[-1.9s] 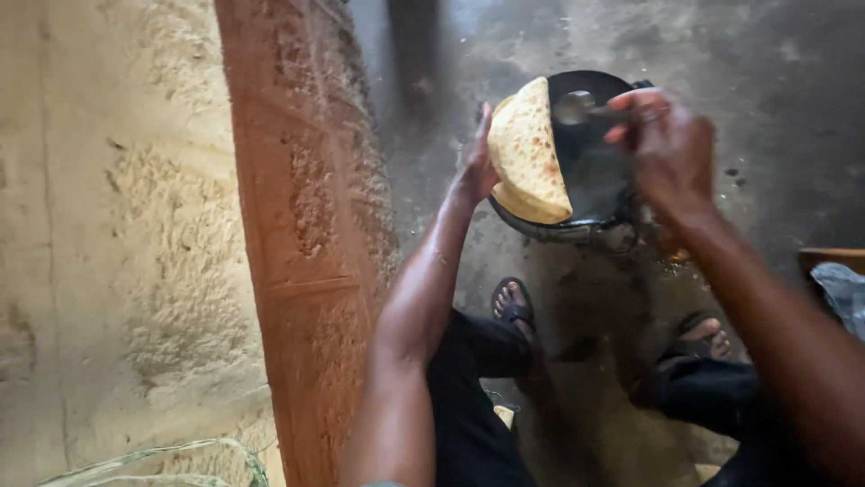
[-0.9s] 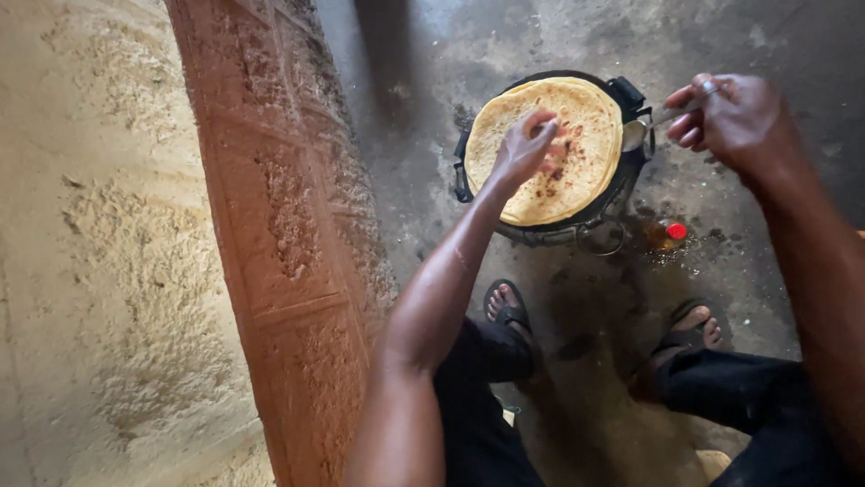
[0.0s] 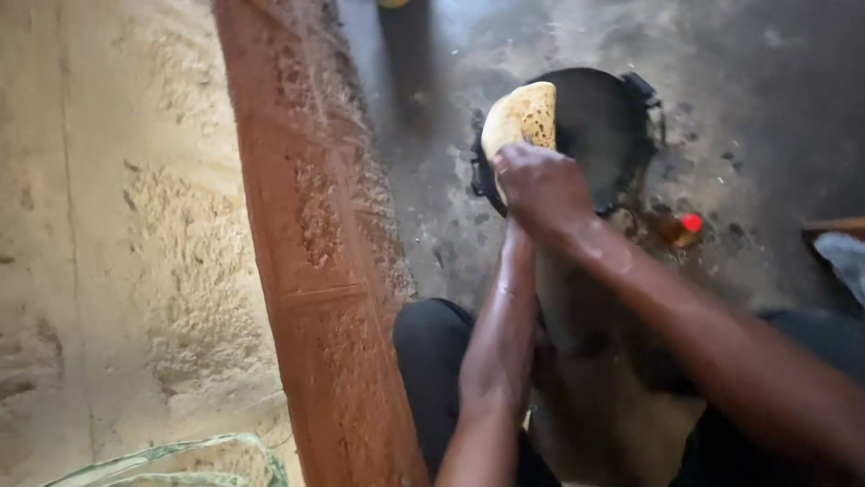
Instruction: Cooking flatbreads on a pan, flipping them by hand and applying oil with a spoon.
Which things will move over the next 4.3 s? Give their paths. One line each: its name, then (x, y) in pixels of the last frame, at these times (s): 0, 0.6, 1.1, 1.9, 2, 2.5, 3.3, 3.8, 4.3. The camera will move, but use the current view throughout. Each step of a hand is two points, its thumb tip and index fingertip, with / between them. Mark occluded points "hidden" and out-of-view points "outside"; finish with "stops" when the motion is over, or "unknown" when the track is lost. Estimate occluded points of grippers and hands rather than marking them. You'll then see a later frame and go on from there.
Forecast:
stack of cooked flatbreads: (520, 122) outside outside outside outside outside outside outside outside
left hand: (541, 151)/(526, 137) outside outside outside outside outside outside outside outside
right hand: (501, 167)/(509, 166) outside outside outside outside outside outside outside outside

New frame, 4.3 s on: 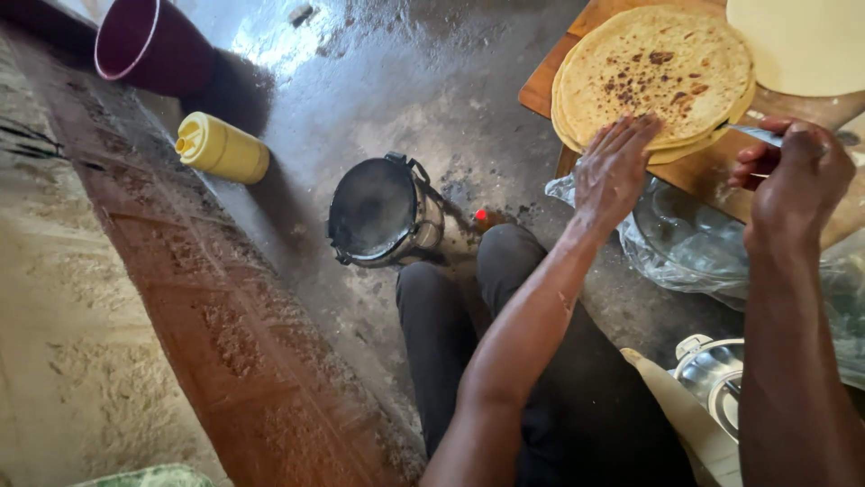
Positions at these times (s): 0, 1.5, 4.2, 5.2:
stack of cooked flatbreads: (654, 81) (632, 85) hidden (650, 75)
metal spoon: (754, 133) (674, 88) hidden (675, 112)
left hand: (649, 150)/(660, 120) (638, 169)/(629, 136) (317, 248)/(318, 248) (285, 249)/(283, 241)
right hand: (800, 129)/(766, 126) (696, 126)/(697, 120) (576, 246)/(575, 240) (601, 260)/(605, 256)

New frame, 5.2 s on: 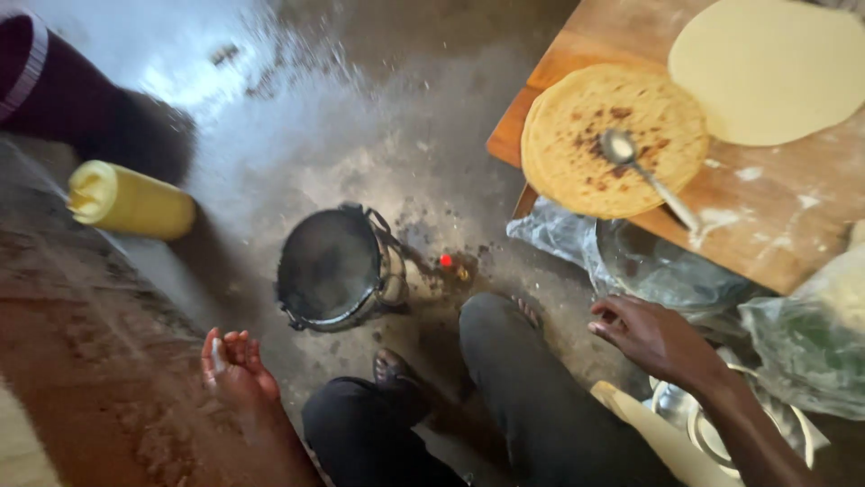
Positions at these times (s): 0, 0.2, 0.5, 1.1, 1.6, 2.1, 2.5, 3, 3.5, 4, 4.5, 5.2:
metal spoon: (646, 176) (646, 176) (646, 176) (646, 176) (648, 165) (728, 131) (775, 175) (726, 190) (794, 170) (747, 197) (796, 185) (746, 173)
left hand: (221, 343)/(218, 333) (230, 321)/(227, 309) (405, 302)/(403, 284) (433, 320)/(426, 304) (437, 296)/(437, 283) (641, 227)/(644, 174) (621, 168)/(616, 161) (625, 168)/(617, 159) (633, 170)/(630, 155) (636, 177)/(633, 159) (629, 169)/(624, 150) (665, 202)/(652, 161)
right hand: (592, 329)/(592, 321) (599, 327)/(600, 312) (591, 333)/(586, 319) (583, 324)/(582, 320) (673, 198)/(690, 190) (758, 159)/(755, 166) (828, 168)/(808, 167) (770, 177)/(741, 180) (838, 164)/(809, 158) (790, 187)/(760, 186) (837, 181)/(816, 178) (772, 162)/(744, 163)

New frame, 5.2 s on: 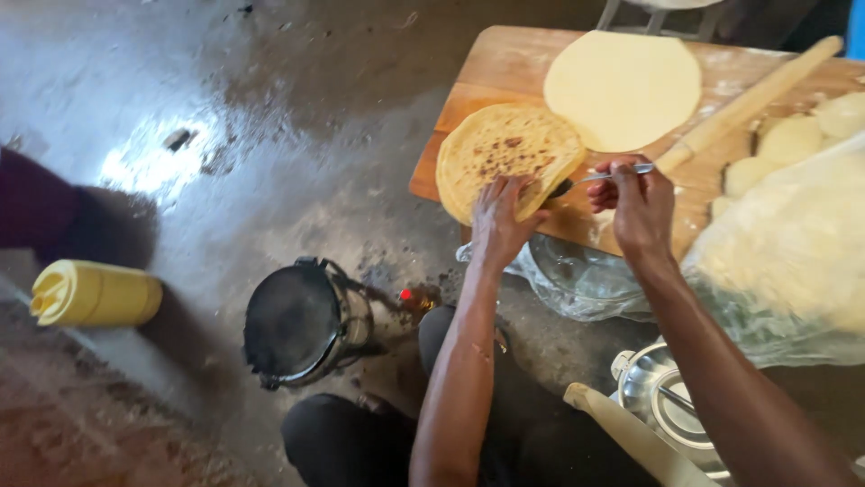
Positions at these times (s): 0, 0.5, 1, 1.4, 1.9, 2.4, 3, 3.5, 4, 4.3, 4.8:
metal spoon: (601, 176) (640, 189) (595, 193) (639, 185) (622, 216) (613, 199) (624, 193) (624, 193) (624, 193) (624, 193) hidden
pot lined with plastic: (574, 273) (574, 273) (574, 273) (574, 273) (574, 273) (574, 273) (574, 273) (592, 285) (579, 300) (535, 311) (421, 365)
glass lid with black knob: (578, 261) (578, 261) (578, 261) (578, 261) (578, 261) (578, 261) (578, 261) (578, 261) (572, 283) (522, 304) (390, 388)
left hand: (552, 210)/(534, 178) (523, 185)/(507, 168) (541, 205)/(530, 186) (532, 206)/(523, 194) (534, 220)/(524, 207) (521, 207)/(515, 192) (489, 247)/(492, 263) (530, 236)/(513, 235) (515, 257)/(497, 259) (454, 268)/(438, 273) (290, 364)/(277, 355)
right hand: (618, 164)/(600, 168) (669, 186)/(652, 186) (618, 181)/(602, 185) (662, 199)/(649, 197) (645, 215)/(626, 211) (646, 207)/(629, 199) (646, 267)/(643, 254) (689, 305)/(706, 288) (673, 298)/(688, 293) (602, 307)/(620, 300) (509, 302)/(514, 275)

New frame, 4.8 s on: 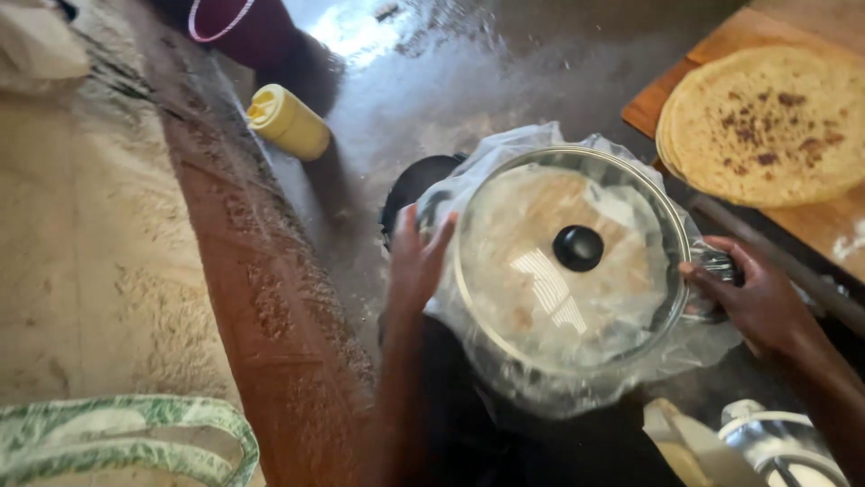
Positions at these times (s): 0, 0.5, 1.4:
pot lined with plastic: (565, 277) (532, 358) (543, 363)
glass lid with black knob: (572, 260) (515, 371) (614, 421)
left hand: (455, 217)/(439, 210) (377, 340)/(378, 335) (391, 349)/(393, 344)
right hand: (683, 268)/(697, 247) (662, 296)/(659, 263) (651, 272)/(661, 234)

